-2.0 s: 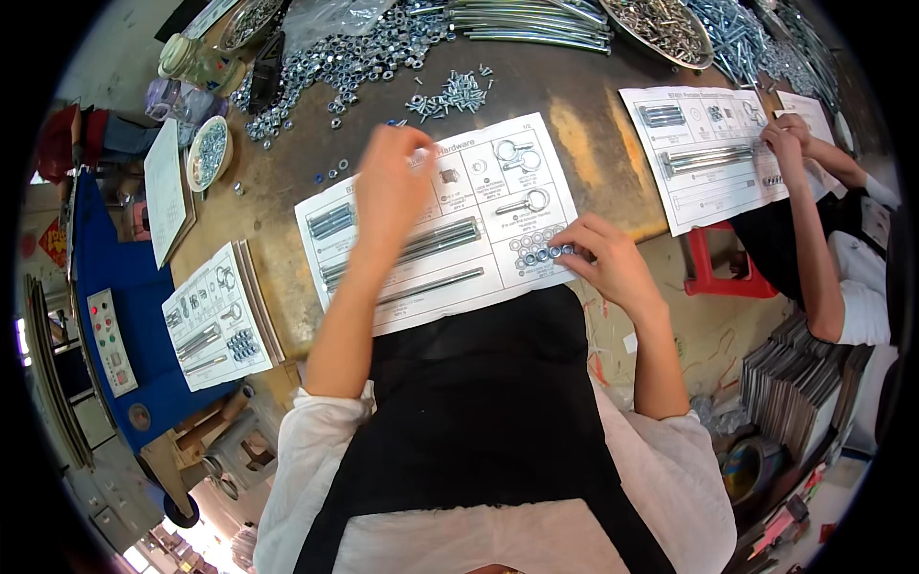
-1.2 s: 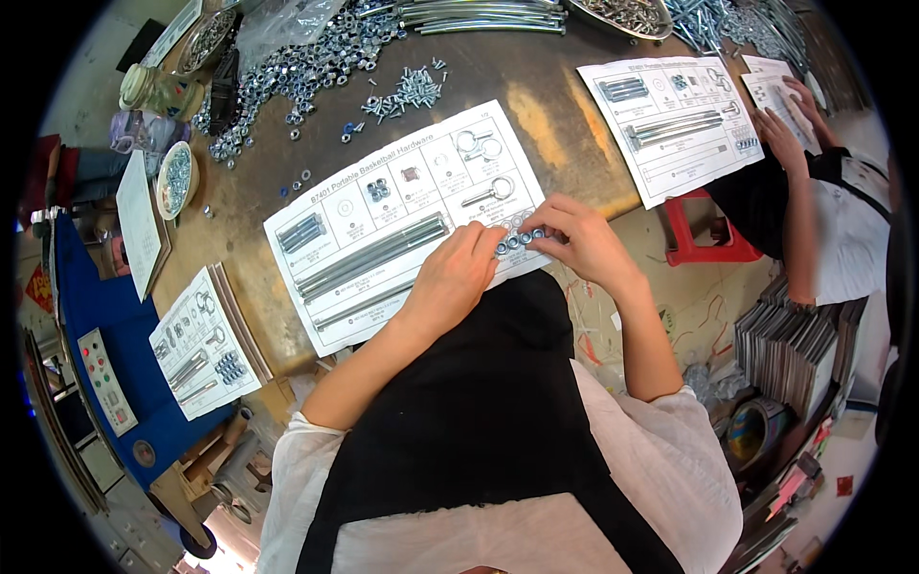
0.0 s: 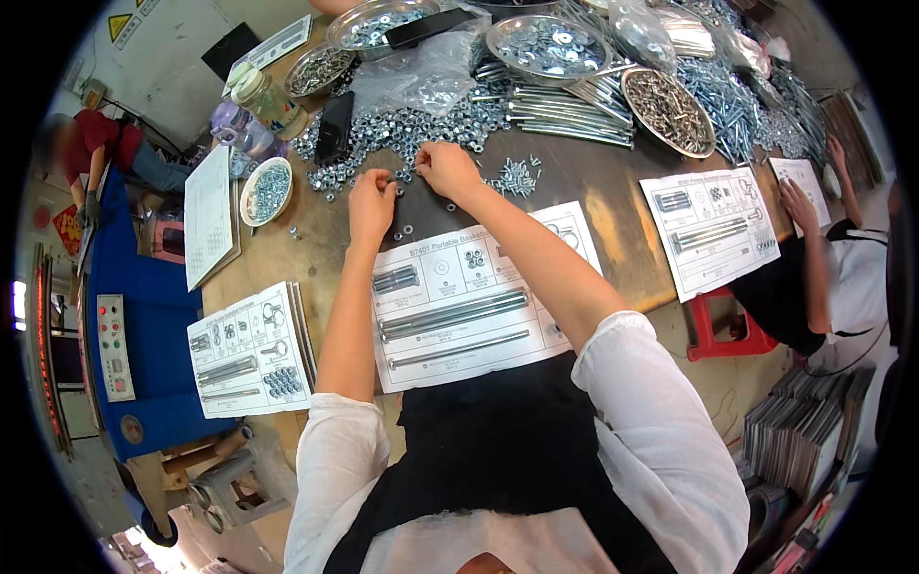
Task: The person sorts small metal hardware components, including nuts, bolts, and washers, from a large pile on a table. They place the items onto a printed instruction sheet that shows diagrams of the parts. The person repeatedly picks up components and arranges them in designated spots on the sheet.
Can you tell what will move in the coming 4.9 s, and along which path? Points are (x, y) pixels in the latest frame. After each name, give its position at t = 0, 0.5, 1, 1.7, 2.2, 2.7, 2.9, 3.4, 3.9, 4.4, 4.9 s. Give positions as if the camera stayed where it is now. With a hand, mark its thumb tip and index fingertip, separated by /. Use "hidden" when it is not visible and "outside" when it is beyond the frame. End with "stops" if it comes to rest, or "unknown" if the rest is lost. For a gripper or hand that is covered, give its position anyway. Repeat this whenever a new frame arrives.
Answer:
small bunch of hex nuts: hidden (422, 177) (558, 257) (578, 311) stops
small bunch of hex nuts: hidden hidden hidden hidden hidden hidden hidden (416, 185) (451, 200) (568, 290) (559, 305)
left hand: (392, 182)/(385, 175) (403, 191)/(398, 180) (499, 251)/(497, 236) (554, 320)/(567, 304) (402, 166)/(396, 165) (406, 161)/(401, 154) (394, 180)/(390, 170) (424, 190)/(421, 179) (460, 206)/(460, 192) (566, 301)/(568, 287) (545, 307)/(558, 295)
right hand: (419, 169)/(421, 161) (424, 185)/(420, 175) (566, 264)/(557, 249) (591, 300)/(584, 296) (448, 159)/(444, 150) (447, 159)/(447, 152) (446, 158)/(447, 149) (449, 177)/(449, 167) (591, 259)/(590, 245) (593, 289)/(587, 278) (593, 292)/(585, 287)

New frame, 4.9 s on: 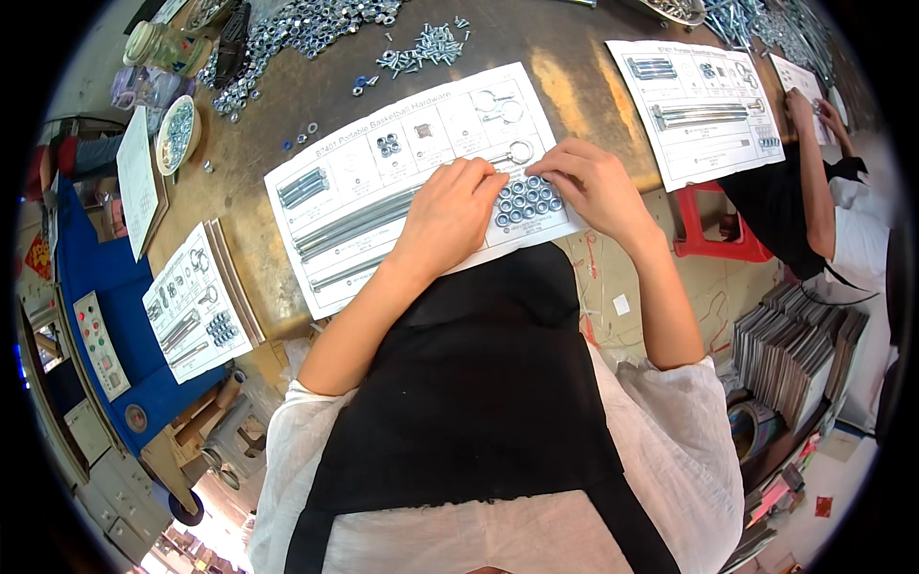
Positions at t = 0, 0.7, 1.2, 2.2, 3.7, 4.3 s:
few small screws: hidden hidden (430, 53) (421, 117) (421, 134) (421, 134)
left hand: (488, 198)/(503, 181) (481, 174)/(483, 140) (419, 73)/(410, 69) (419, 125)/(416, 107) (333, 175)/(336, 160) (378, 176)/(380, 162)
right hand: (551, 175)/(539, 169) (553, 151)/(543, 145) (450, 66)/(449, 62) (431, 132)/(438, 117) outside outside

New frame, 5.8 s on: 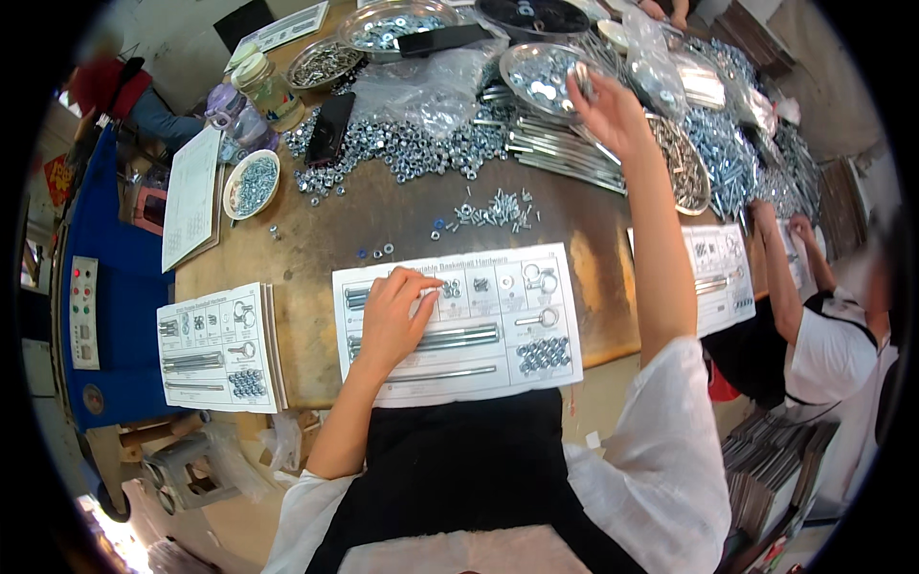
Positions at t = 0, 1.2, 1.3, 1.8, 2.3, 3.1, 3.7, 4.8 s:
stack of flat washers: (582, 77) (449, 295) (447, 296) (455, 407) (452, 390) (456, 374) (453, 367) (495, 340)
left hand: (434, 299)/(437, 285) (453, 313)/(437, 287) (449, 313)/(434, 283) (442, 422)/(466, 368) (437, 398)/(442, 381) (422, 286)/(420, 271) (441, 375)/(441, 352) (414, 314)/(410, 309)
right hand: (589, 75)/(580, 69) (464, 281)/(439, 261) (469, 279)/(442, 267) (458, 422)/(462, 409) (449, 400)/(436, 374) (445, 388)/(433, 370) (446, 376)/(436, 356) (496, 328)/(491, 358)

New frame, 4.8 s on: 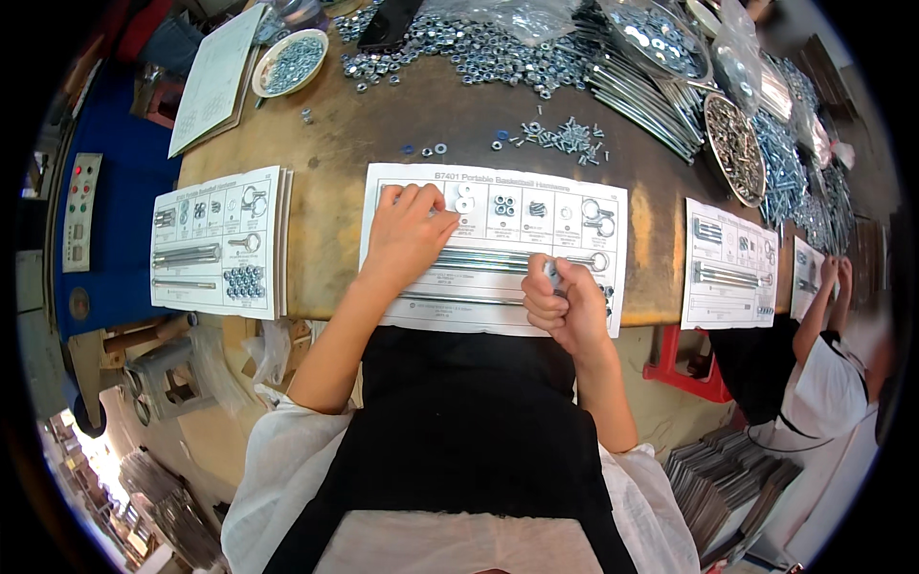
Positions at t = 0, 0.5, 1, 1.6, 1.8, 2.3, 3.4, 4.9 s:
printed hardware instruction sheet: (494, 251) (494, 251) (494, 244) (349, 230) (268, 229) (214, 246) stops
printed hardware instruction sheet: (731, 270) (731, 270) (731, 270) (731, 270) (731, 270) (731, 270) (725, 276) (516, 256)
left hand: (455, 227)/(451, 221) (343, 297)/(335, 281) (381, 308)/(375, 301) (256, 315)/(257, 301) (189, 298)/(194, 287) (150, 290)/(155, 281) (109, 265)/(109, 249) (362, 287)/(375, 271)
right hand: (556, 259)/(544, 292) (662, 241)/(653, 237) (636, 236)/(630, 250) (563, 157)/(558, 168) (423, 152)/(421, 160) (280, 206)/(283, 212) (772, 294)/(775, 281) (649, 307)/(649, 288)

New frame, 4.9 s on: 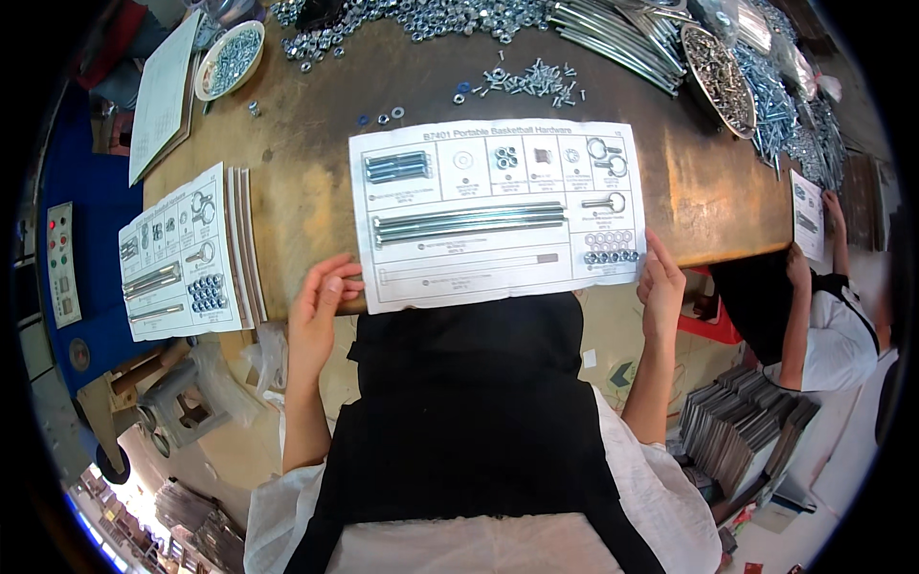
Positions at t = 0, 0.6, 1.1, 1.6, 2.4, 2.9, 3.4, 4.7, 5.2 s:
printed hardware instruction sheet: (500, 215) (473, 210) stops
stack of flat washers: hidden (610, 233) (501, 227) (479, 308) (508, 238) (507, 231) (449, 199) (423, 170) (423, 170)
left hand: (337, 276)/(349, 256) (421, 272)/(427, 245) (499, 243)/(495, 212) (465, 313)/(480, 283) (429, 201)/(424, 163) (428, 171)/(437, 141) (445, 213)/(444, 185) (395, 201)/(397, 191) (376, 212)/(379, 200)
right hand: (650, 253)/(647, 232) (636, 198)/(598, 159) (541, 159)/(487, 115) (491, 331)/(467, 293) (492, 264)/(481, 226) (493, 256)/(487, 213) (484, 238)/(467, 205) (620, 65)/(624, 58) (617, 82)/(618, 70)

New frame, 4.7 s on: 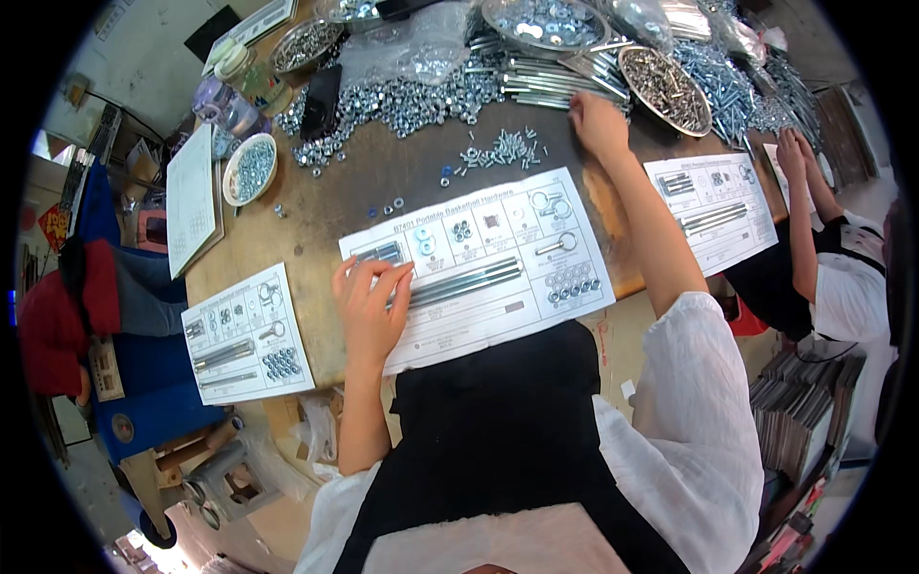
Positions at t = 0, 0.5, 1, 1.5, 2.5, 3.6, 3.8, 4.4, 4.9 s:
long steel bolt: hidden (586, 124) (449, 198) (470, 324) (448, 327) stops
small bunch of hex nuts: hidden hidden hidden hidden hidden (424, 171) (416, 174) (575, 257) (575, 275)
left hand: (406, 277)/(407, 269) (393, 288)/(394, 278) (418, 271)/(417, 236) (431, 343)/(449, 326) (329, 175)/(325, 168) (398, 192)/(394, 182) (403, 186)/(395, 176) (554, 272)/(556, 257) (544, 288)/(561, 273)
right hand: (574, 110)/(576, 102) (576, 126)/(574, 115) (445, 220)/(430, 207) (531, 308)/(525, 295) (439, 139)/(430, 125) (425, 180)/(420, 166) (421, 180)/(419, 167) (581, 263)/(575, 249) (588, 266)/(581, 265)

